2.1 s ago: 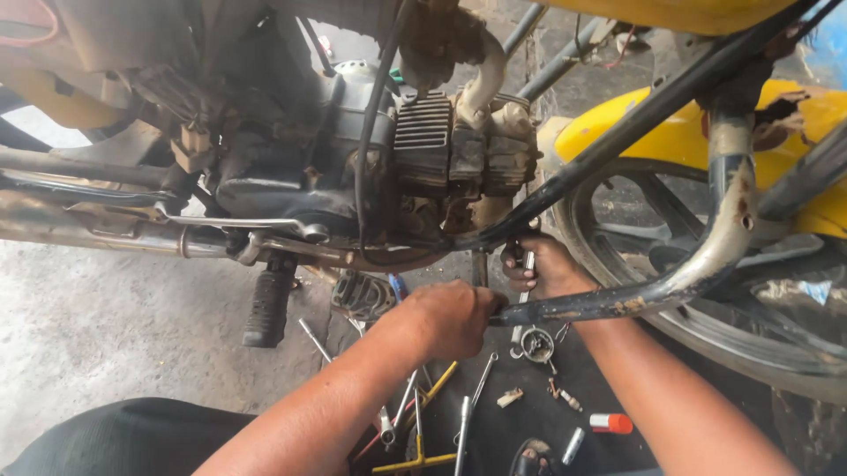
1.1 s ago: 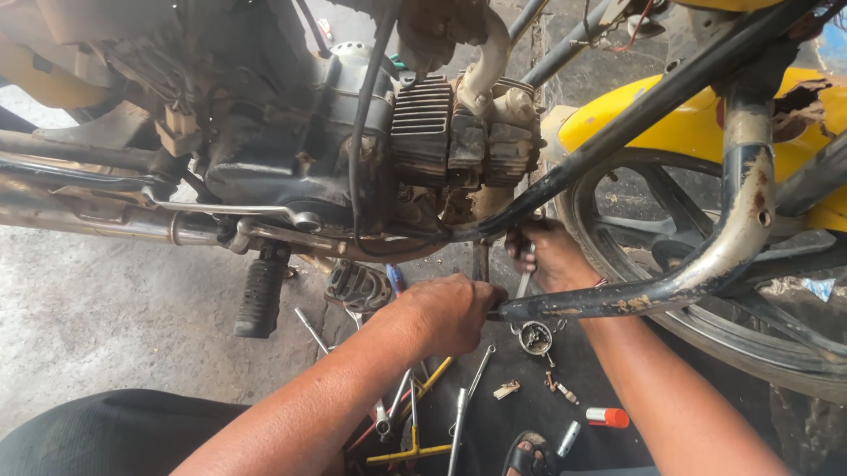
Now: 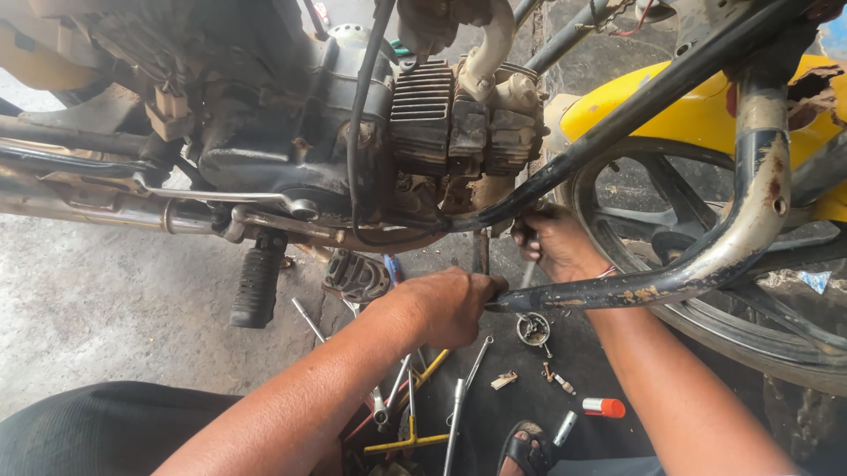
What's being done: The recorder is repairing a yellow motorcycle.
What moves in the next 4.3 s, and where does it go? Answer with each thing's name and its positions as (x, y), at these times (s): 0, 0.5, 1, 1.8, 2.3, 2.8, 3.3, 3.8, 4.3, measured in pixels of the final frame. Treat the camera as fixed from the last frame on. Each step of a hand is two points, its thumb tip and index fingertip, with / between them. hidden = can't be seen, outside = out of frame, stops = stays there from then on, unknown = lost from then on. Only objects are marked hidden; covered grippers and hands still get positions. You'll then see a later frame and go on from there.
silver ring spanner: (531, 268) (520, 261) (525, 263) (529, 264) (528, 263) (520, 259) (521, 266) (528, 366) (542, 386)
left hand: (462, 319)/(500, 292) (461, 320)/(499, 287) (457, 323)/(496, 283) (455, 326)/(499, 281) (455, 325)/(499, 283) (455, 322)/(497, 277) (465, 323)/(500, 271) (450, 319)/(497, 281) (417, 315)/(449, 288)
right hand: (522, 215)/(518, 217) (515, 223)/(515, 214) (520, 225)/(525, 216) (524, 214)/(521, 218) (524, 212)/(521, 220) (518, 214)/(517, 217) (517, 233)/(514, 229) (526, 322)/(520, 317) (561, 330)/(555, 336)

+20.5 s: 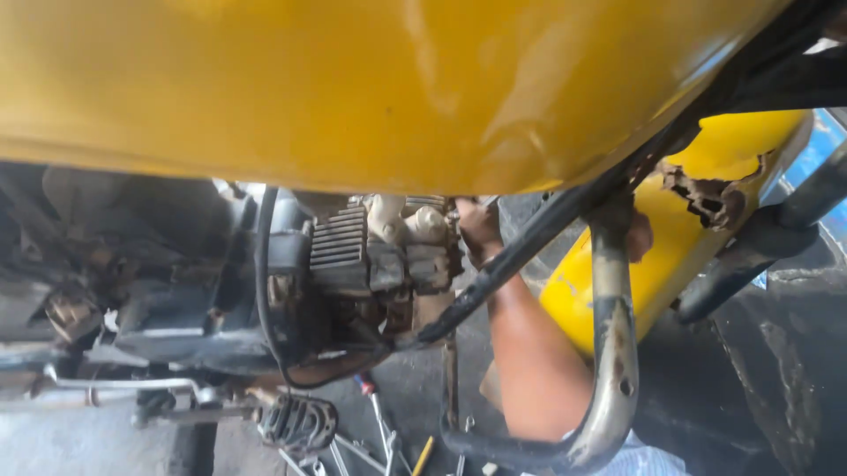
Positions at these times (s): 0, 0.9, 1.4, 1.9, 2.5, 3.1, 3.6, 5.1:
silver ring spanner: hidden (532, 274) (527, 268) (500, 267) (543, 244) (544, 256) (544, 266) hidden
right hand: (456, 202)/(453, 197) (521, 171)/(523, 164) (524, 194)/(532, 161) (486, 181)/(497, 152) (514, 160)/(507, 153) (512, 185)/(518, 165) (513, 176)/(515, 173) (513, 176)/(520, 156)

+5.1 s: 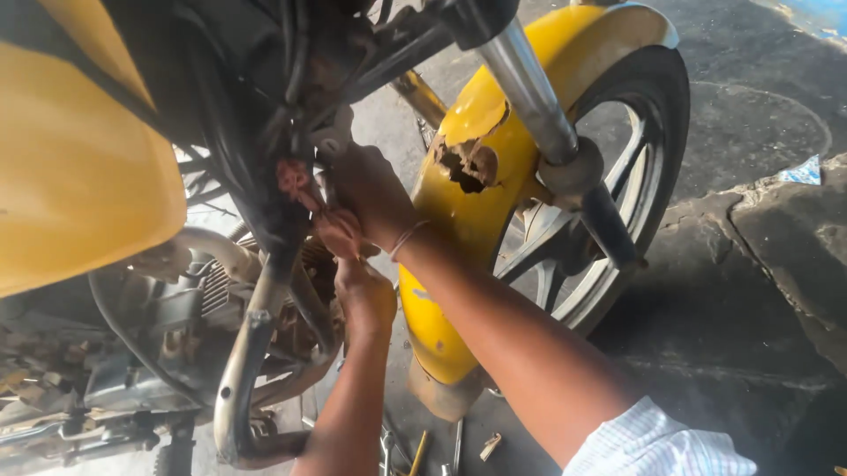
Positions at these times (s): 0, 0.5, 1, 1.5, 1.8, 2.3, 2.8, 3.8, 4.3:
silver ring spanner: hidden (370, 262) hidden hidden hidden (354, 252) (364, 255) (381, 260) (379, 241)
left hand: (362, 267)/(353, 237) (383, 272)/(369, 252) (382, 253)/(379, 238) (367, 275)/(352, 244) (360, 252)/(350, 239) (364, 259)/(359, 238) (382, 256)/(368, 225) (388, 265)/(370, 246) (386, 252)/(371, 223)
right hand: (321, 187)/(320, 166) (324, 185)/(341, 170) (317, 161)/(347, 154) (319, 197)/(332, 170) (316, 185)/(323, 156) (336, 152)/(337, 157) (354, 163)/(365, 154) (346, 174)/(333, 160) (333, 148)/(340, 150)

